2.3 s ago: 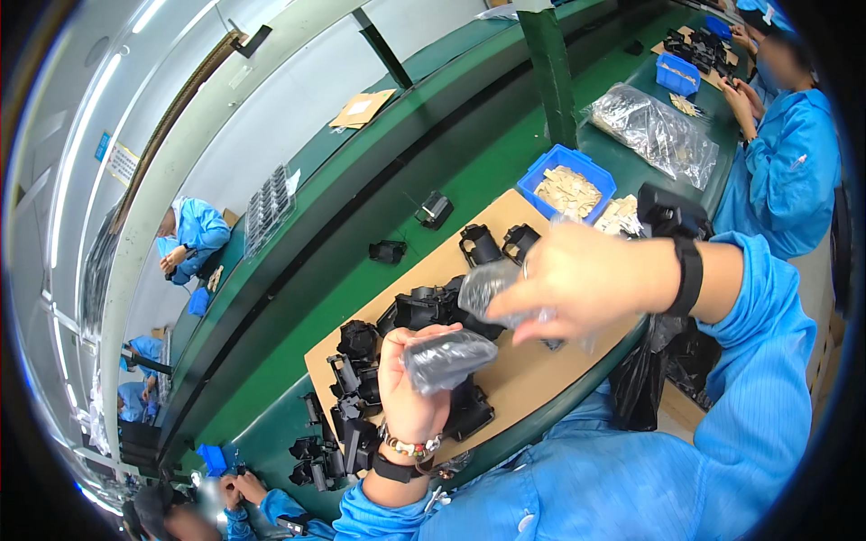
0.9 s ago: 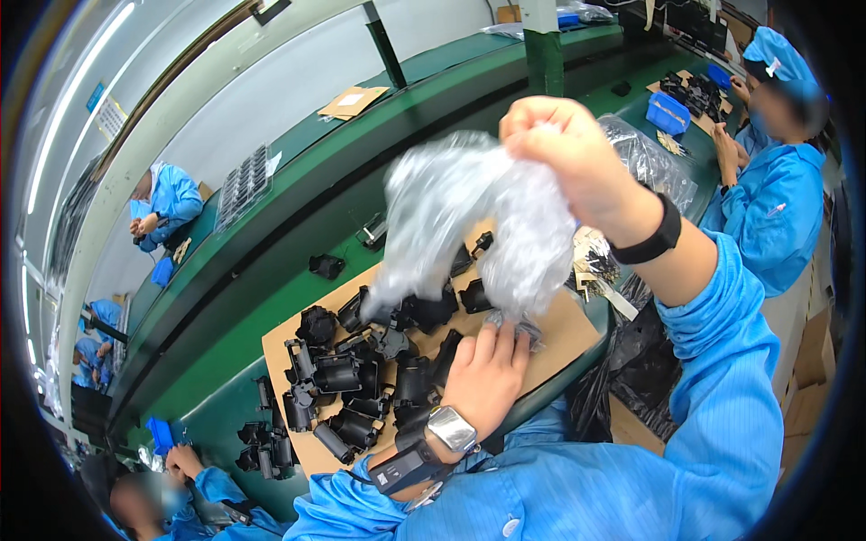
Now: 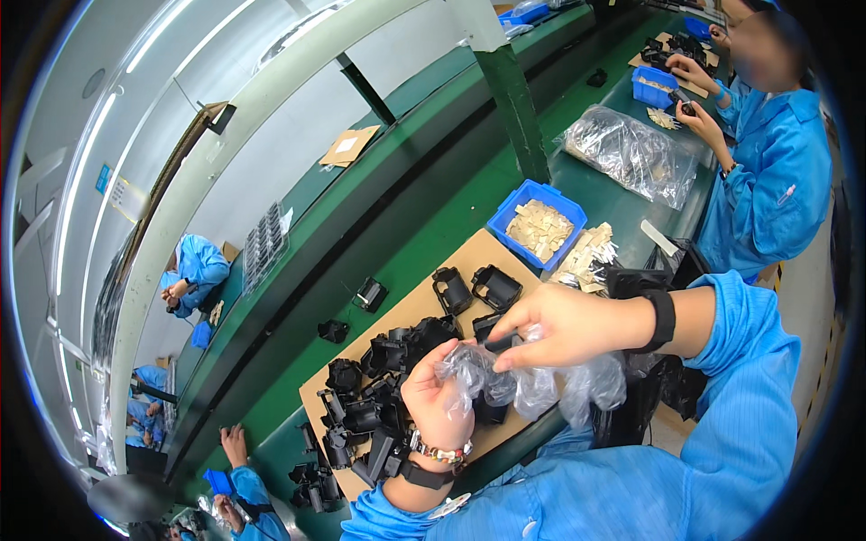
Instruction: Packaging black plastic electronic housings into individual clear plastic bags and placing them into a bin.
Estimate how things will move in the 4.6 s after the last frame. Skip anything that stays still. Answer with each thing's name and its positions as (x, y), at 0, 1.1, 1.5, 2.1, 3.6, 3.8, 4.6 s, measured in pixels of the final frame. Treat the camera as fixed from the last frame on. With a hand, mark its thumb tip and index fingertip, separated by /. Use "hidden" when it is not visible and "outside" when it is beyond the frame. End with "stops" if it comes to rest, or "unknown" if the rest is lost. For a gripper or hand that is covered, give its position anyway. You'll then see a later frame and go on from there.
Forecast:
bunch of clear plastic bags: (555, 381) (397, 394) (747, 240) (665, 326) (674, 329) stops
black plastic housing: (467, 371) (495, 403) stops
black trash bag: (647, 385) (647, 385) (647, 385) (647, 385) (686, 332) (670, 341) (680, 337)
left hand: (467, 367)/(456, 345) (365, 462)/(350, 458) (300, 486)/(290, 480) (294, 475)/(288, 471) (344, 463)/(342, 453) (360, 481)/(344, 454) (362, 478)/(353, 451)
right hand: (501, 374)/(501, 348) (452, 305)/(468, 297) (780, 190)/(764, 190) (616, 326)/(619, 329) (691, 341)/(713, 298) (701, 380)/(729, 328) (739, 335)/(734, 321)

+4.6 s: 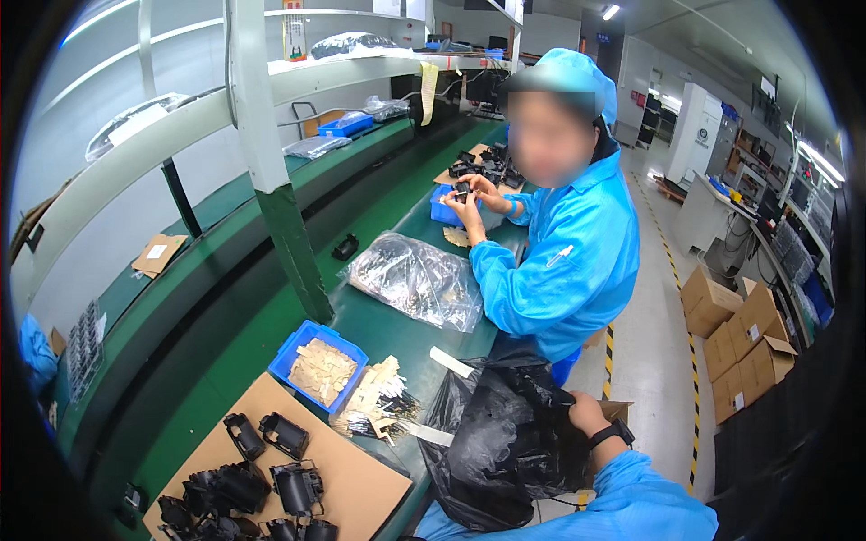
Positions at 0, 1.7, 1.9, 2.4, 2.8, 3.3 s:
right hand: (575, 409)/(566, 398) (570, 384)/(554, 383) (549, 406)/(542, 397) (504, 533)/(527, 469) outside/(517, 525) (522, 500)/(505, 487)

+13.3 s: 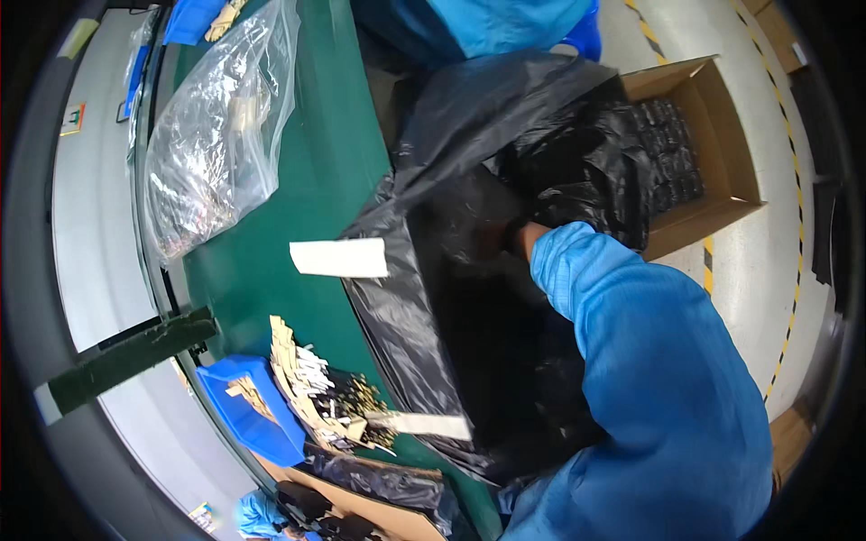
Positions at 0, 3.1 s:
black trash bag: (480, 270) (500, 225)
right hand: (476, 262)/(465, 245) (478, 146)/(472, 67)

